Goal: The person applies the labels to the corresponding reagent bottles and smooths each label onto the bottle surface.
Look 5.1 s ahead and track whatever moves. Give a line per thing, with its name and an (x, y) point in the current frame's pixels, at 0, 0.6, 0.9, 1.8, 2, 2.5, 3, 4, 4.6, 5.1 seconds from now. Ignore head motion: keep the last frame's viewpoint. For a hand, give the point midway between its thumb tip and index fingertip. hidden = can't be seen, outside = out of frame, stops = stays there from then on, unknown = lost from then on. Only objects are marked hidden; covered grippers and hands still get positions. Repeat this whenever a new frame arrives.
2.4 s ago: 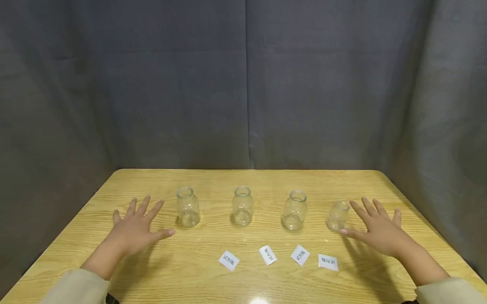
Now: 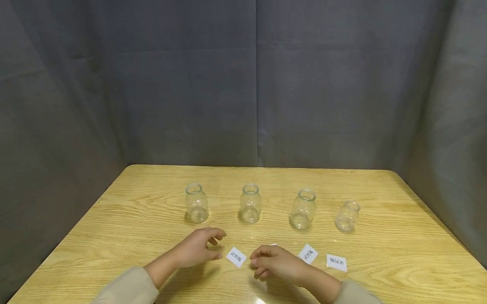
white printed label: (237, 258) (235, 257) (234, 258) (236, 252) (237, 246) (247, 238) (252, 233) (261, 240) (258, 239) (256, 233)
left hand: (227, 240) (232, 246) (232, 244) (235, 240) (236, 234) (242, 226) (246, 223) (253, 230) (250, 231) (249, 227)
right hand: (252, 255) (244, 253) (242, 252) (245, 246) (248, 241) (252, 231) (253, 227) (261, 231) (258, 229) (267, 227)

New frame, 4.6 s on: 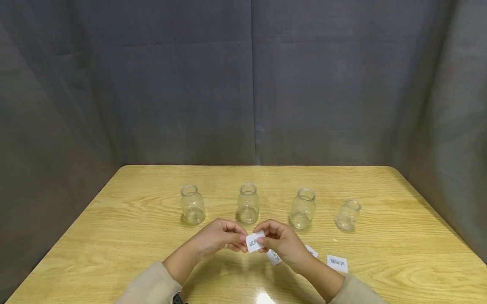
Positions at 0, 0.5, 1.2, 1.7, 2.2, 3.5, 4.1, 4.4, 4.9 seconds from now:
white printed label: (256, 241) (254, 235) (251, 243) (253, 245) (259, 247) (248, 249) (239, 247) (235, 244) (226, 239)
blank white backing paper: hidden hidden hidden hidden (246, 246) (224, 264) (222, 274) stops
left hand: (248, 233) (247, 229) (253, 235) (253, 236) (244, 237) (229, 253) (229, 242) (230, 238) (222, 232)
right hand: (256, 231) (265, 228) (252, 236) (251, 237) (255, 238) (253, 244) (244, 239) (240, 236) (232, 231)

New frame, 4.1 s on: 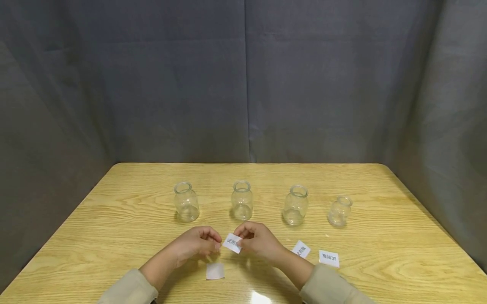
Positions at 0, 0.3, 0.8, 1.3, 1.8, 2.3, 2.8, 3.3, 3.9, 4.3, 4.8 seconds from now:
white printed label: (233, 243) (229, 241) (219, 236) (202, 225) (191, 219) (187, 215) (186, 213) stops
left hand: (223, 238) (223, 235) (215, 229) (200, 221) (191, 215) (186, 212) (185, 210) (185, 209) (183, 208) (184, 201) (184, 204)
right hand: (238, 236) (234, 233) (226, 227) (212, 217) (202, 211) (197, 208) (196, 206) (197, 205) (198, 201) stops

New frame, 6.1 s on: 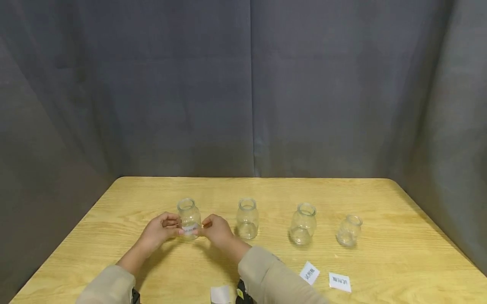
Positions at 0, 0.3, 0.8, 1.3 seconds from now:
left hand: (187, 219) (184, 221) (186, 228) (205, 233)
right hand: (202, 224) (205, 226) (218, 229) (237, 234)

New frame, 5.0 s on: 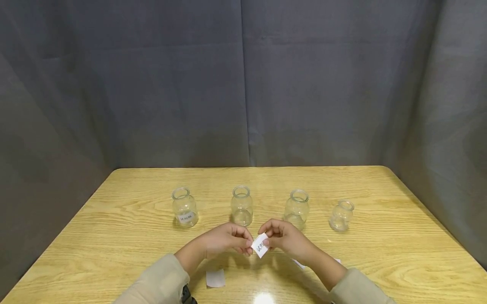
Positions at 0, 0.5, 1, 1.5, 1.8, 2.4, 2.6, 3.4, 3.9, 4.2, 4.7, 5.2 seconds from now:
white printed label: (260, 245) (260, 244) (257, 236) (254, 233) (253, 240) (253, 244) (255, 244) (260, 250) (266, 240) (268, 236) (260, 239) (256, 239)
blank white backing paper: hidden hidden hidden hidden hidden hidden (249, 246) (249, 248) (250, 250) (250, 261) stops
left hand: (253, 239) (253, 239) (250, 230) (249, 230) (253, 234) (251, 236) (248, 237) (248, 238) (246, 240) (250, 246) (250, 241) (249, 233)
right hand: (262, 233) (262, 233) (259, 226) (261, 228) (255, 233) (252, 236) (254, 235) (263, 241) (268, 231) (271, 229) (262, 230) (256, 229)

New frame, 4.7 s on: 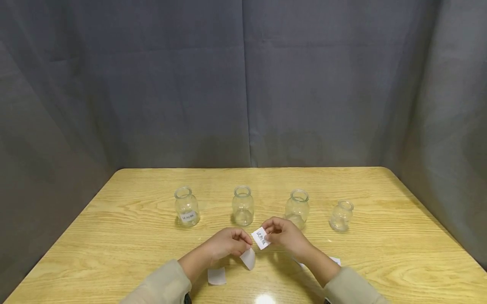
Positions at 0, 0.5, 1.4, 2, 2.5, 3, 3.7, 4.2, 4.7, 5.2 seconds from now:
white printed label: (261, 238) (256, 238) (247, 224) (245, 218) stops
left hand: (251, 240) (250, 232) (242, 218) (241, 214) (239, 213) (239, 211) (237, 210) stops
right hand: (263, 229) (256, 228) (251, 217) (252, 211) (250, 210) (250, 209) (251, 203) stops

